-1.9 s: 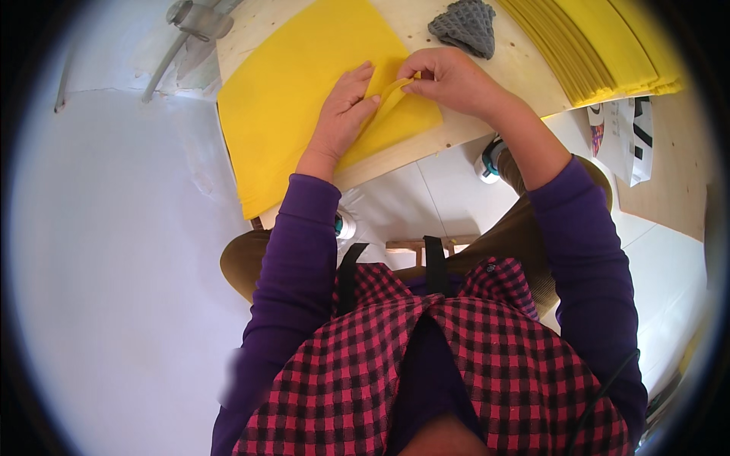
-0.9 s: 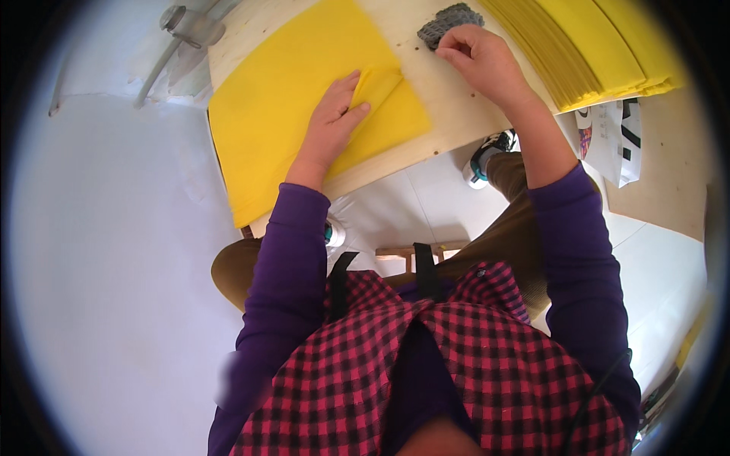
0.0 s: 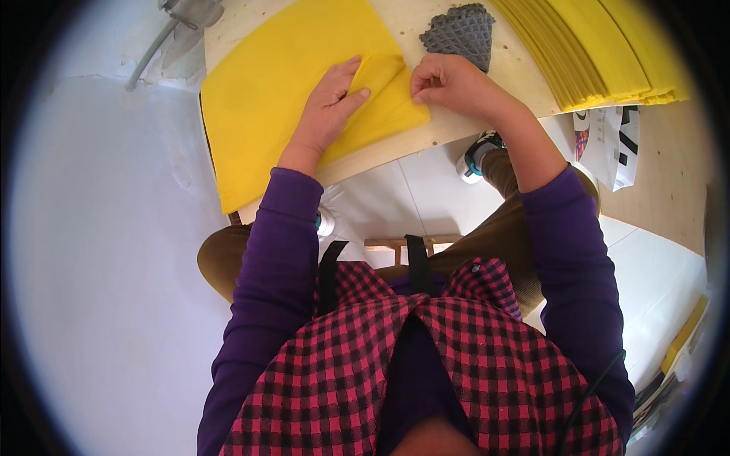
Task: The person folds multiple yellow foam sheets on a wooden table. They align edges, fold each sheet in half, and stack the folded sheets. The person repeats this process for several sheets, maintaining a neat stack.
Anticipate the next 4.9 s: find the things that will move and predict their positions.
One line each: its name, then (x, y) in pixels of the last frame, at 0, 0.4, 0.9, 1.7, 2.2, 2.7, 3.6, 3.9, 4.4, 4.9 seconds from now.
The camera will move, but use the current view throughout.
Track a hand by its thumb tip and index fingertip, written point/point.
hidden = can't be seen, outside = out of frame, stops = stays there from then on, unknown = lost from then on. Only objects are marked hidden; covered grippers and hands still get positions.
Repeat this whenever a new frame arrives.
left hand: (367, 93)/(366, 77) (375, 99)/(376, 75) (372, 105)/(375, 74) (383, 115)/(387, 76) (373, 110)/(380, 77) (379, 112)/(386, 77) (376, 114)/(381, 78) (372, 111)/(377, 77) (375, 110)/(382, 77) (380, 110)/(386, 76)
right hand: (418, 98)/(418, 93) (413, 89)/(415, 85) (420, 94)/(420, 85) (412, 92)/(414, 86) (423, 103)/(424, 99) (417, 95)/(418, 93) (407, 70)/(411, 67) (423, 106)/(421, 101) (418, 97)/(420, 95) (413, 95)/(415, 91)

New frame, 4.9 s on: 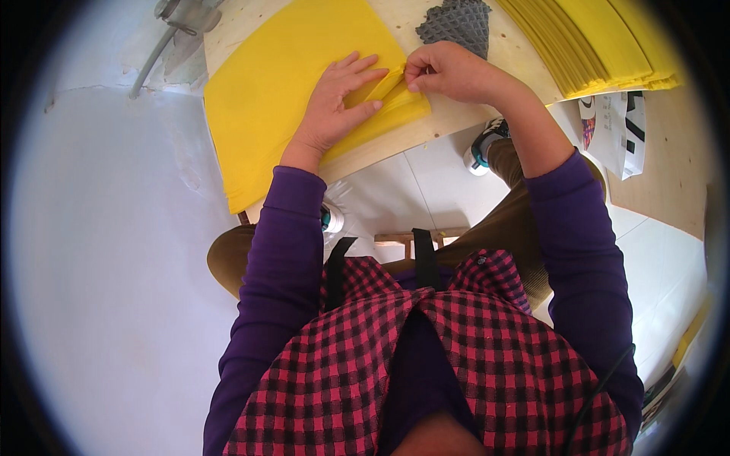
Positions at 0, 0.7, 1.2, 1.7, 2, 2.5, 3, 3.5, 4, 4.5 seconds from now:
bunch of yellow foam sheets: (299, 80) (297, 80) (295, 81) (292, 84) (290, 89) (290, 91) (275, 85) (283, 80) stops
left hand: (381, 106)/(385, 71) (377, 101)/(379, 71) (383, 106)/(380, 72) (383, 108)/(375, 51) (384, 106)/(370, 43) (237, 177)/(222, 156) (214, 151)/(219, 143) (224, 148)/(232, 146) (221, 153)/(227, 148) (230, 155)/(227, 143)
right hand: (413, 89)/(415, 84) (411, 82)/(414, 80) (397, 70)/(402, 71) (404, 78)/(384, 48) (402, 78)/(382, 70) (390, 53)/(389, 52) (391, 33)/(389, 31) (378, 23)/(384, 21) (388, 21)/(391, 21) (379, 20)/(384, 23)

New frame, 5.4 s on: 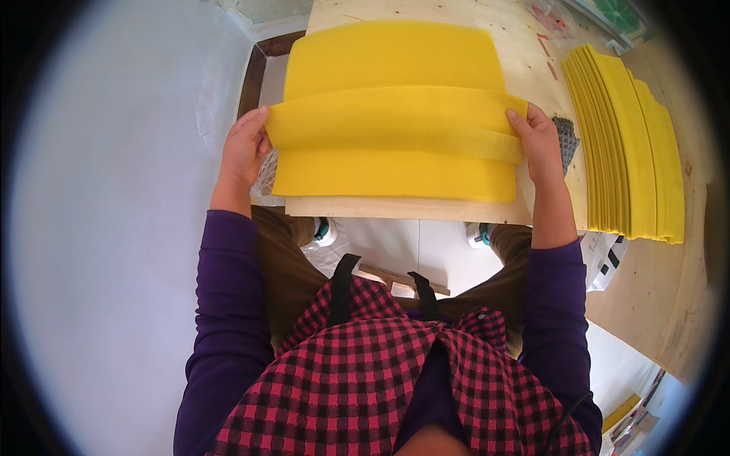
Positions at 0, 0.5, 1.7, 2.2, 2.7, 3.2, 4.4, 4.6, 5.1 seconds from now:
left hand: (265, 108)/(278, 114) (263, 113)/(281, 112) (289, 124)/(281, 96) (287, 124)/(277, 94) (282, 118)/(266, 89) (287, 103)/(271, 82) (289, 110)/(277, 89) stops
right hand: (509, 110)/(503, 104) (510, 112)/(504, 104) (517, 119)/(518, 104) (512, 128)/(524, 106) (507, 120)/(525, 89) (501, 112)/(520, 86) stops

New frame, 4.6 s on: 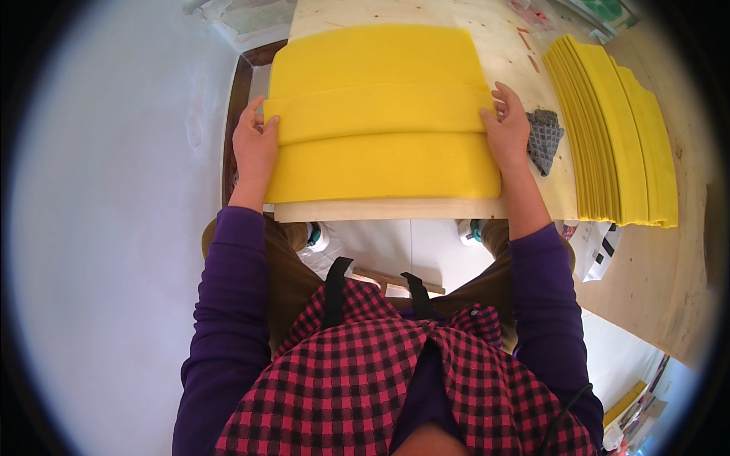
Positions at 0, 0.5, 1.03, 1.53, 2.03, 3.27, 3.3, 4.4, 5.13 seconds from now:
bunch of yellow foam sheets: (380, 84) (379, 83) (377, 82) (376, 82) (369, 79) (367, 106) (367, 105) (382, 102) (378, 99)
left hand: (276, 119)/(264, 99) (278, 121)/(266, 101) (280, 119)/(268, 98) (282, 117)/(272, 96) (305, 141)/(312, 125) (301, 155)/(307, 142) (302, 153)/(307, 138) (311, 125)/(287, 100) (380, 144)/(364, 108)
right hand: (482, 111)/(495, 85) (484, 111)/(497, 85) (323, 139)/(338, 92) (435, 120)/(466, 94) (445, 121)/(466, 93) (471, 162)/(471, 143) (469, 163)/(471, 141) (434, 134)/(466, 104) (418, 154)/(443, 117)

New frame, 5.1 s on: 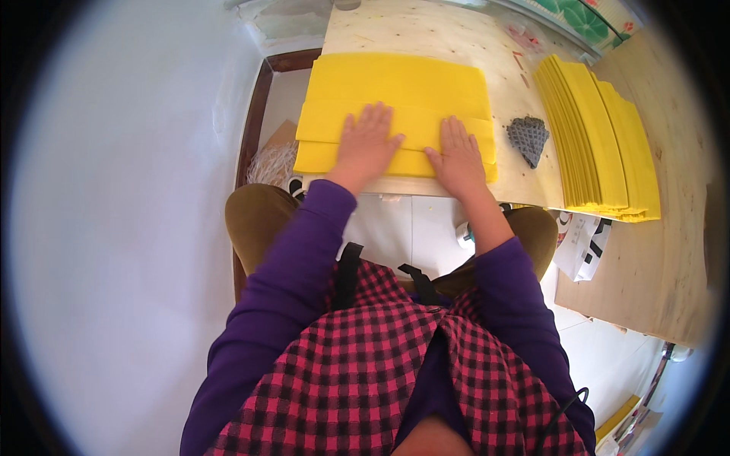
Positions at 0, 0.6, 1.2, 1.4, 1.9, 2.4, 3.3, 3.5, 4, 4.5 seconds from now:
left hand: (396, 137)/(385, 107) (281, 123)/(278, 123) (287, 116)/(283, 133) (289, 121)/(285, 141) (295, 124)/(302, 145) (280, 119)/(295, 133) (301, 81)/(303, 88) (311, 74)/(311, 79) (313, 71)/(312, 71) (306, 70)/(316, 73)
right hand: (427, 148)/(448, 120) (476, 153)/(476, 147) (503, 154)/(490, 161) (503, 151)/(493, 158) (504, 136)/(497, 141) (501, 137)/(495, 141) (499, 121)/(493, 127) (495, 111)/(491, 114) (489, 97)/(484, 95) (493, 87)/(483, 89)

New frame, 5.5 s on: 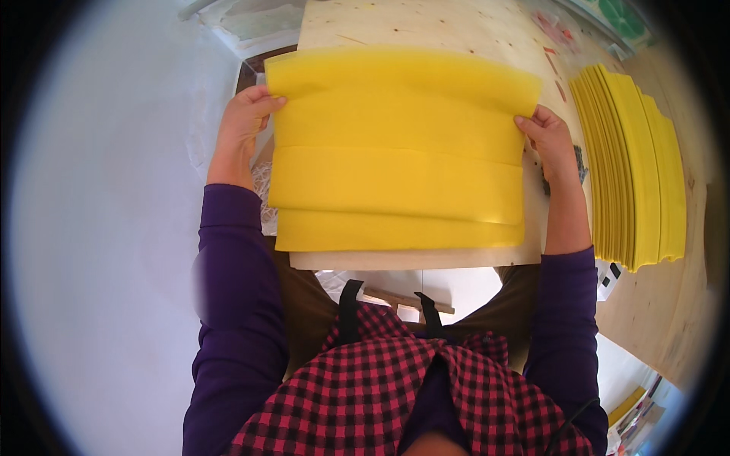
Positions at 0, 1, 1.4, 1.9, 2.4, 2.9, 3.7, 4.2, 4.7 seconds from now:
bunch of yellow foam sheets: (399, 142) (402, 148) (401, 156) (401, 160) (399, 161) (404, 158) (408, 158) (398, 162) (394, 162)
left hand: (283, 98)/(283, 90) (280, 100)/(281, 93) (278, 116)/(283, 111) (281, 119)/(286, 114) (252, 113)/(264, 104) (368, 144)/(369, 107) (366, 157)/(369, 114) (374, 161)/(373, 118) (376, 159)/(375, 118)
right hand: (516, 115)/(514, 107) (521, 117)/(518, 112) (522, 136)/(522, 136) (529, 145)/(525, 148) (529, 146)/(524, 148) (529, 143)/(518, 140) (542, 120)/(519, 105) (544, 124)/(529, 103) (426, 137)/(438, 96)

